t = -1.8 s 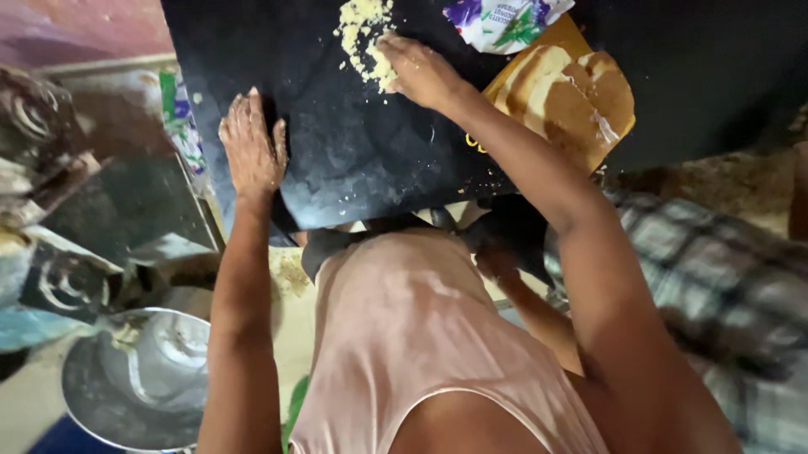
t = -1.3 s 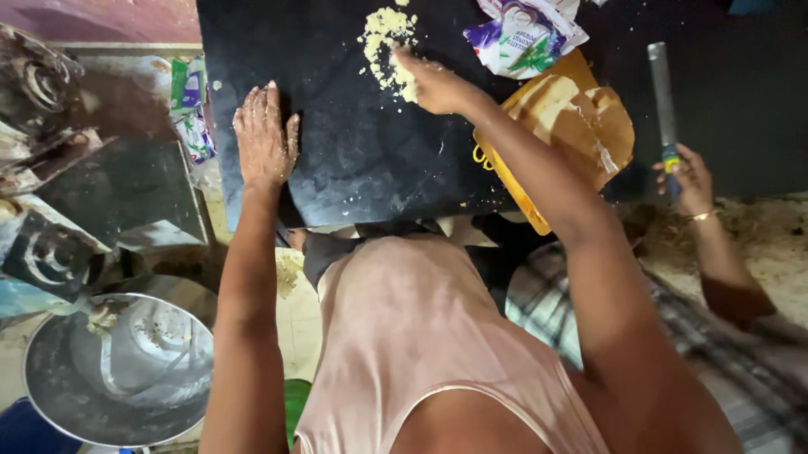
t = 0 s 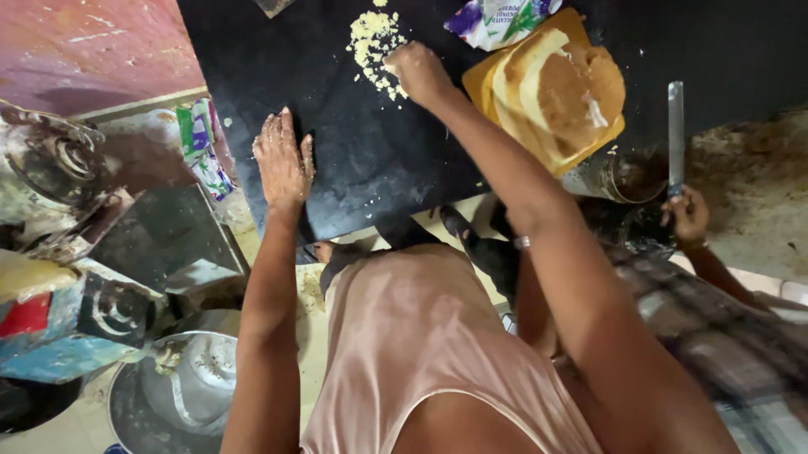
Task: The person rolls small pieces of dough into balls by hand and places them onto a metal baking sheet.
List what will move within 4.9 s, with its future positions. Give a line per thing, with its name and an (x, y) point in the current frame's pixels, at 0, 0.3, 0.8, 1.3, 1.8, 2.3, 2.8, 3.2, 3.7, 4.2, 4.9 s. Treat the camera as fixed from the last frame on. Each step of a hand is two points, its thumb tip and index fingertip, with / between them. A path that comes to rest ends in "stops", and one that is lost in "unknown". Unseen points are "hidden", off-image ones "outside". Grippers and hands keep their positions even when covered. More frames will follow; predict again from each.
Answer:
left hand: (309, 136)/(282, 109) (311, 131)/(284, 104) (313, 130)/(285, 105) (318, 126)/(289, 100) (324, 119)/(294, 92) (323, 118)/(296, 88) (324, 116)/(296, 86) (324, 123)/(296, 96) (325, 121)/(297, 94) (319, 116)/(290, 87) (320, 116)/(290, 89)
right hand: (400, 67)/(387, 59) (422, 88)/(408, 70) (418, 70)/(408, 46) (417, 73)/(405, 56) (421, 65)/(416, 43) (430, 68)/(416, 46) (429, 75)/(423, 53) (427, 80)/(420, 62) (436, 88)/(422, 66) (427, 86)/(423, 66) (437, 93)/(429, 65)

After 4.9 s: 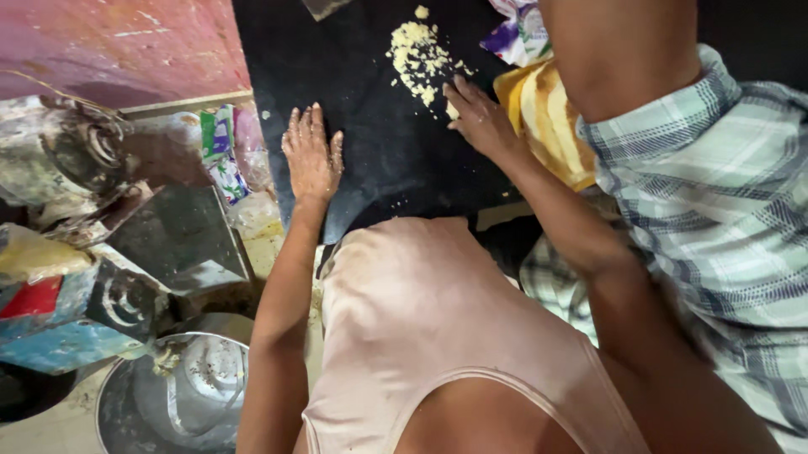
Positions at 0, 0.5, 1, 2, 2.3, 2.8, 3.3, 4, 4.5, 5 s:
small dough ball: (452, 110) (447, 117) (451, 113) (449, 118) (448, 120) (360, 122) (344, 123) stops
small dough ball: hidden hidden hidden hidden hidden hidden hidden (393, 92) (420, 99) (409, 70)
pile of dough crumbs: (419, 57) (419, 57) (419, 57) (419, 57) (419, 57) (419, 57) (398, 67) (388, 102) stops
left hand: (339, 133)/(313, 106) (342, 133)/(318, 107) (343, 130)/(320, 104) (348, 129)/(320, 102) (341, 135)/(312, 110) (316, 143)/(290, 117) (314, 147)/(287, 121) (310, 151)/(284, 127) (310, 147)/(282, 122) (311, 144)/(283, 119)
right hand: (455, 121)/(450, 94) (451, 122)/(447, 106) (457, 129)/(448, 113) (450, 131)/(448, 116) (445, 138)/(440, 124) (362, 135)/(358, 113) (384, 103)/(438, 57) (407, 109)/(392, 89) (426, 101)/(409, 81) (433, 97)/(405, 70)

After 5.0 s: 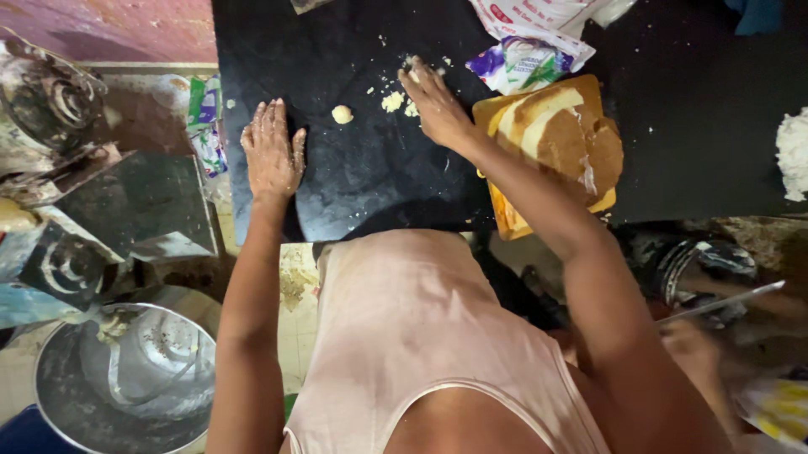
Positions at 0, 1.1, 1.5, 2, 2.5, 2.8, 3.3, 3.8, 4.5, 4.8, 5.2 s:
small dough ball: (412, 73) hidden hidden (411, 92) (416, 83) (415, 86) (415, 79) (412, 76) (407, 72) (401, 76) (399, 73)
right hand: (431, 103)/(407, 72) (412, 89)/(392, 70) (427, 107)/(413, 90) (426, 97)/(410, 77) (420, 89)/(414, 75) (425, 97)/(413, 73) (433, 88)/(410, 61) (424, 80)/(398, 51) (426, 82)/(403, 54) (411, 83)/(398, 59) (412, 84)/(395, 67)

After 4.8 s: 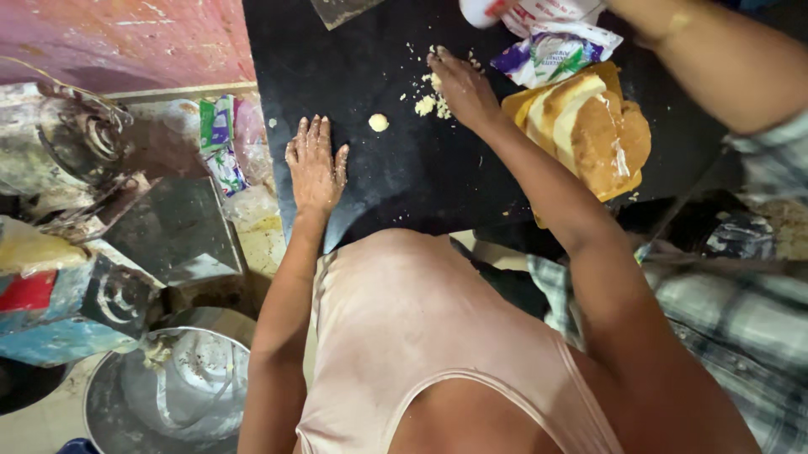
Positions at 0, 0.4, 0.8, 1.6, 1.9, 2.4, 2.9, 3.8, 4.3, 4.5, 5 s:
right hand: (446, 85)/(432, 63) (446, 87)/(428, 72) (445, 85)/(433, 70) (452, 87)/(432, 71) (451, 90)/(436, 70) (451, 87)/(445, 67) (451, 73)/(440, 58) (449, 72)/(431, 67) (441, 78)/(423, 57) (454, 67)/(433, 47) (448, 74)/(427, 59)

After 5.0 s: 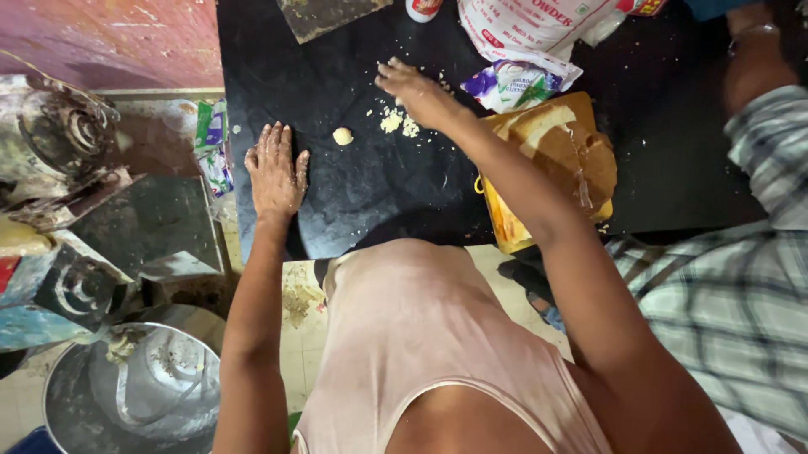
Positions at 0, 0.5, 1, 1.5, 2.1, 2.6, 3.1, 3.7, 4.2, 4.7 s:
small dough ball: (393, 88) (392, 91) (391, 93) (389, 94) (388, 96) (393, 92) (393, 86) hidden hidden (412, 85)
left hand: (305, 155)/(285, 129) (305, 155)/(285, 130) (305, 155)/(284, 130) (306, 156)/(285, 132) (306, 153)/(286, 129) (309, 153)/(289, 129) (311, 151)/(292, 127) (330, 146)/(311, 121) stops
right hand: (403, 94)/(383, 79) (399, 103)/(384, 93) (398, 101)/(386, 87) (395, 105)/(379, 86) (390, 105)/(380, 85) (393, 102)/(389, 83) (404, 101)/(389, 82) (398, 99)/(403, 80) (411, 96)/(407, 78) (417, 86)/(411, 69)

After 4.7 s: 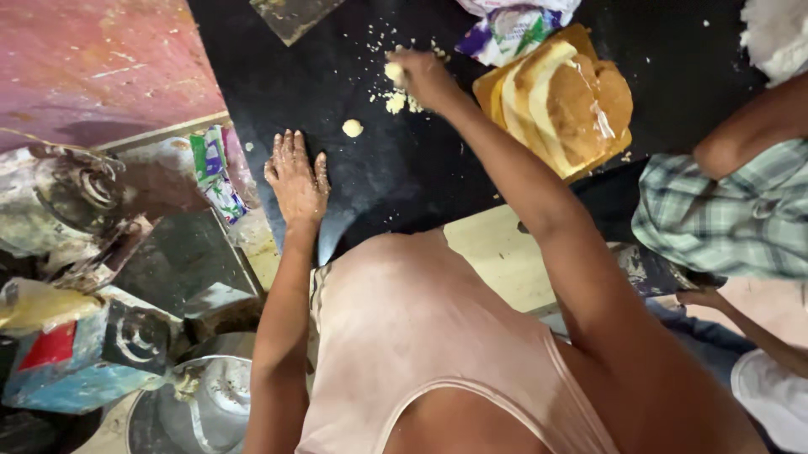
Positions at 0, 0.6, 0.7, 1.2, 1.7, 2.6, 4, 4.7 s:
small dough ball: (394, 71) (388, 78) (387, 75) (389, 71) (388, 71) (344, 99) (346, 111) (346, 111)
right hand: (399, 70)/(389, 54) (392, 80)/(377, 65) (393, 76)/(376, 60) (385, 81)/(379, 56) (387, 67)/(386, 48) (346, 99)/(336, 94) (377, 64)/(396, 25) (409, 122)/(397, 111)

